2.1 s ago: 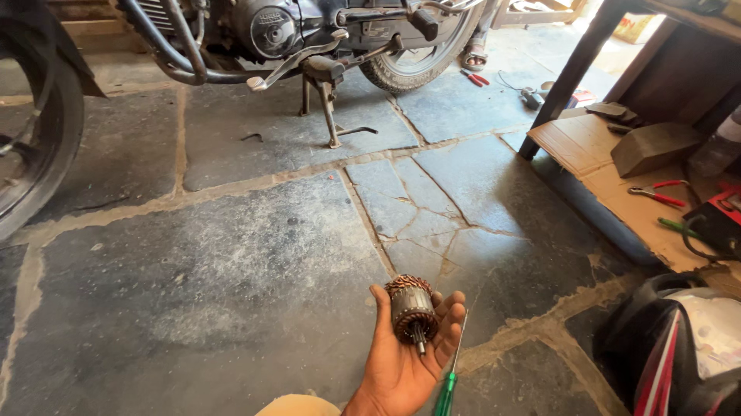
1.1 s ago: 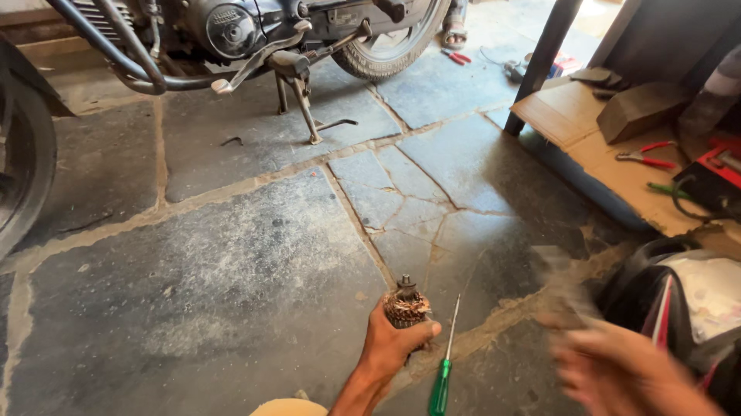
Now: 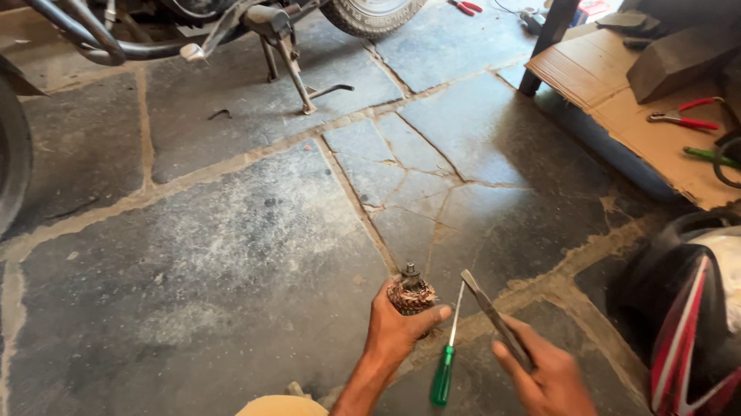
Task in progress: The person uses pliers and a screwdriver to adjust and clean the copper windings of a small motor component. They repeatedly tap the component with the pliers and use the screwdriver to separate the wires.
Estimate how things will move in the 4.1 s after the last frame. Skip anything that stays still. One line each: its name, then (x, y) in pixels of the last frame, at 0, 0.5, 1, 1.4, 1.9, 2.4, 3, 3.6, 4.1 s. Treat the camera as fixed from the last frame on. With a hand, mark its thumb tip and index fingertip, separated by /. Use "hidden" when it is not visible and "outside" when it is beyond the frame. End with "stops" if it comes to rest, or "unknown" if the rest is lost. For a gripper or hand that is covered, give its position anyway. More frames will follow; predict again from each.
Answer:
motor armature with copper windings: (411, 297) (425, 304) (442, 308) (444, 311) (429, 325) (423, 317) (416, 317) (411, 320) (402, 316)
large steel combination pliers with one red grip: (496, 318) (482, 320) (495, 315) (495, 319) (477, 333) (490, 339) (462, 342) (476, 350) (483, 336)
left hand: (445, 313)/(422, 289) (447, 321)/(427, 294) (416, 271)/(451, 295) (411, 273)/(455, 294) (415, 296)/(438, 305) (444, 341)/(419, 297) (437, 344)/(412, 291) (432, 332)/(412, 291) (416, 327)/(396, 288)
right hand: (503, 348)/(503, 316) (498, 350)/(494, 324) (506, 339)/(501, 319) (511, 348)/(504, 324) (490, 364)/(490, 327) (496, 369)/(498, 327) (478, 372)/(477, 337) (477, 372)/(486, 331) (492, 359)/(490, 314)

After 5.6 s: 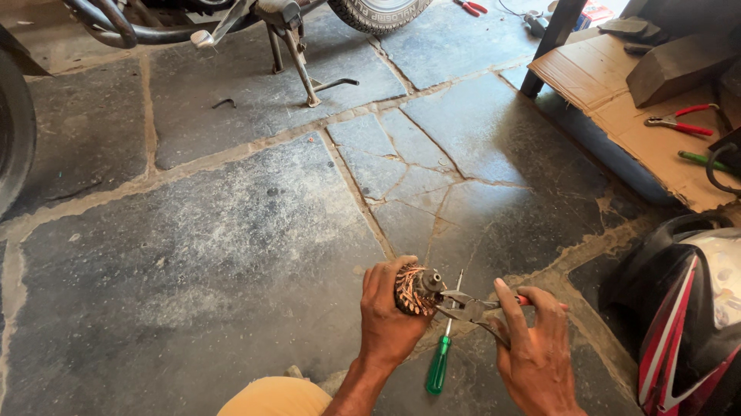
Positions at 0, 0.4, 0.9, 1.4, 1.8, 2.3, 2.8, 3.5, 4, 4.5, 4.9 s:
large steel combination pliers with one red grip: (478, 311) (481, 312) (468, 311) (473, 315) (482, 296) (472, 296) (486, 301) (488, 307) (486, 309) (487, 318) (485, 297)
left hand: (435, 296)/(413, 258) (436, 304)/(416, 269) (427, 304)/(408, 271) (429, 301)/(411, 272) (439, 297)/(422, 273) (439, 292)/(424, 274) (440, 293)/(419, 263) (448, 293)/(423, 263) (438, 294)/(418, 264) (439, 299)/(422, 264) (435, 294)/(425, 275)
right hand: (494, 329)/(500, 284) (506, 326)/(499, 290) (490, 318)/(490, 302) (504, 336)/(487, 310) (499, 317)/(490, 296) (482, 316)/(485, 301) (496, 318)/(492, 273) (516, 314)/(506, 284) (514, 325)/(500, 285) (499, 342)/(486, 307) (487, 320)/(480, 309)

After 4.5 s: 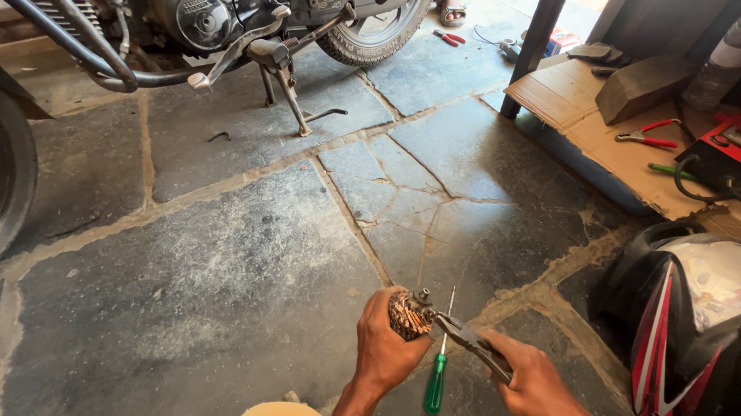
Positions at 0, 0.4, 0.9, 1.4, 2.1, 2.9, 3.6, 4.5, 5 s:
motor armature with copper windings: (411, 315) (397, 307) (392, 308) (401, 308) (408, 315) (408, 310) (419, 324) (383, 319) (401, 326)
large steel combination pliers with one red grip: (474, 343) (471, 322) (488, 311) (472, 325) (472, 332) (471, 326) (472, 343) (457, 323) (453, 335)
left hand: (423, 328)/(405, 293) (420, 322)/(410, 303) (412, 329)/(407, 293) (429, 336)/(418, 296) (426, 341)/(429, 308) (438, 330)/(424, 303) (441, 349)/(430, 305) (393, 325)/(397, 302) (393, 324)/(417, 307)
right hand: (486, 367)/(472, 332) (473, 346)/(467, 334) (485, 333)/(482, 304) (491, 343)/(482, 301) (490, 346)/(481, 306) (502, 339)/(482, 296) (474, 373)/(459, 343) (466, 346)/(464, 300) (490, 346)/(464, 306)

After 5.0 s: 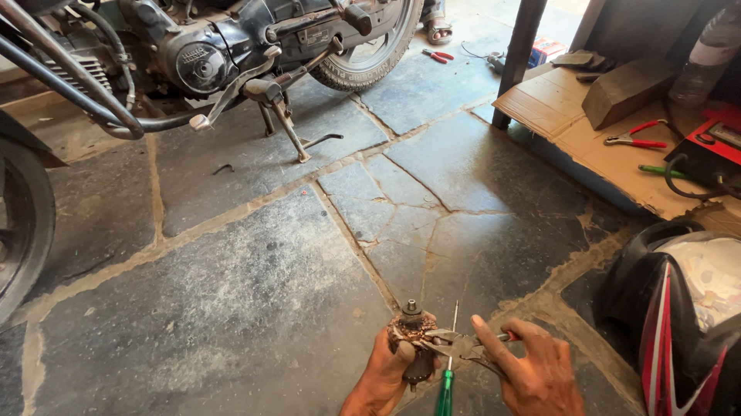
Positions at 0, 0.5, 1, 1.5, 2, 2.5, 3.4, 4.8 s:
motor armature with copper windings: (415, 342) (411, 345) (403, 326) (406, 333) (400, 338) (405, 339) (397, 330) (391, 324)
large steel combination pliers with one red grip: (469, 349) (464, 348) (483, 335) (469, 352) (455, 362) (459, 370) (460, 346) (443, 356)
left hand: (406, 341)/(429, 322) (401, 319)/(425, 329) (430, 325)/(418, 319) (442, 364)/(412, 313) (433, 369)/(407, 317) (432, 373)/(405, 320) (429, 342)/(397, 326) (413, 335)/(377, 314)
right hand: (507, 359)/(477, 319) (512, 354)/(473, 324) (511, 364)/(491, 330) (481, 383)/(482, 380) (478, 401)/(461, 347) (474, 396)/(466, 363) (479, 376)/(467, 325) (490, 400)/(453, 338)

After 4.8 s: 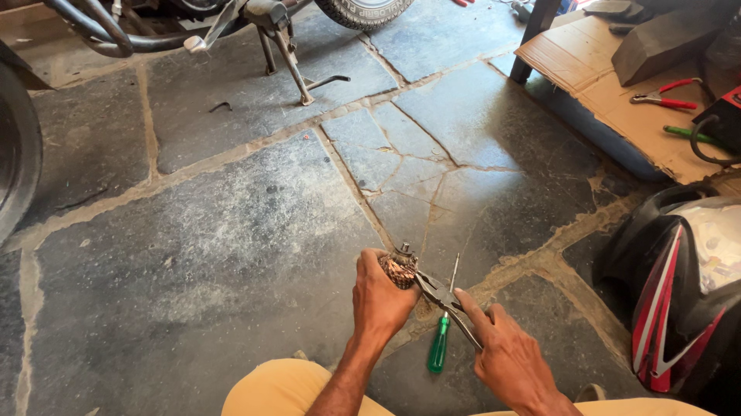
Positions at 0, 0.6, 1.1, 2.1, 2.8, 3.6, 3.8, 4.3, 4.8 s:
motor armature with copper windings: (398, 269) (402, 267) (412, 273) (417, 282) (395, 291) (392, 298) (391, 299) (388, 298) (389, 293)
large steel combination pliers with one red grip: (448, 304) (467, 293) (464, 298) (463, 304) (513, 289) (433, 288) (414, 316) (415, 317) (426, 300)
left hand: (420, 281)/(385, 258) (406, 269)/(393, 246) (405, 278)/(404, 249) (430, 305)/(416, 263) (391, 310)/(380, 270) (399, 326)/(376, 290) (392, 321)/(377, 290) (389, 317)/(378, 292) (389, 310)/(376, 284)
right hand: (493, 348)/(460, 287) (503, 315)/(477, 274) (517, 311)/(479, 270) (500, 314)/(489, 288) (496, 298)/(497, 320) (433, 327)/(422, 329) (424, 329)/(418, 335) (418, 336)/(418, 357) (429, 327)/(419, 342)

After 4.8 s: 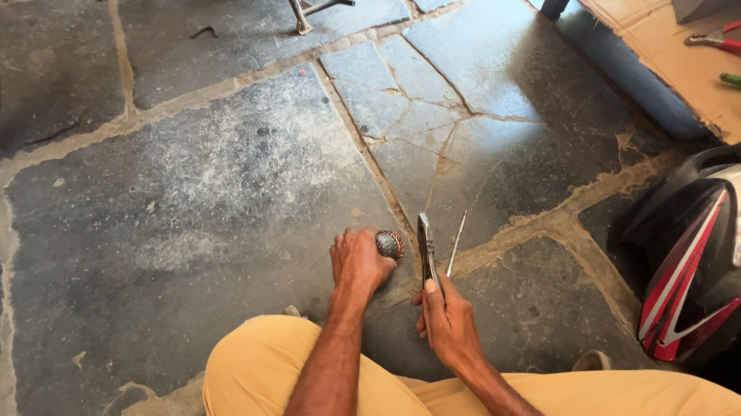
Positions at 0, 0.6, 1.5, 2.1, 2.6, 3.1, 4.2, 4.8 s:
motor armature with copper windings: (388, 245) (362, 243) (376, 245) (373, 244) (373, 243) (369, 242) (376, 251) (391, 251)
large steel combination pliers with one red grip: (428, 254) (438, 243) (437, 233) (439, 233) (427, 242) (420, 237) (440, 229) (438, 233)
left hand: (387, 262)/(374, 235) (359, 259)/(356, 223) (377, 264)/(366, 233) (377, 257)/(361, 243) (379, 252)/(357, 242) (376, 250)/(354, 250) (375, 282)/(355, 237) (376, 270)/(370, 240)
right hand: (430, 282)/(418, 297) (418, 284)/(431, 257) (416, 279)/(456, 235) (416, 284)/(456, 240) (417, 284)/(447, 239) (411, 287)/(442, 241) (425, 276)/(460, 232) (431, 287)/(451, 245)

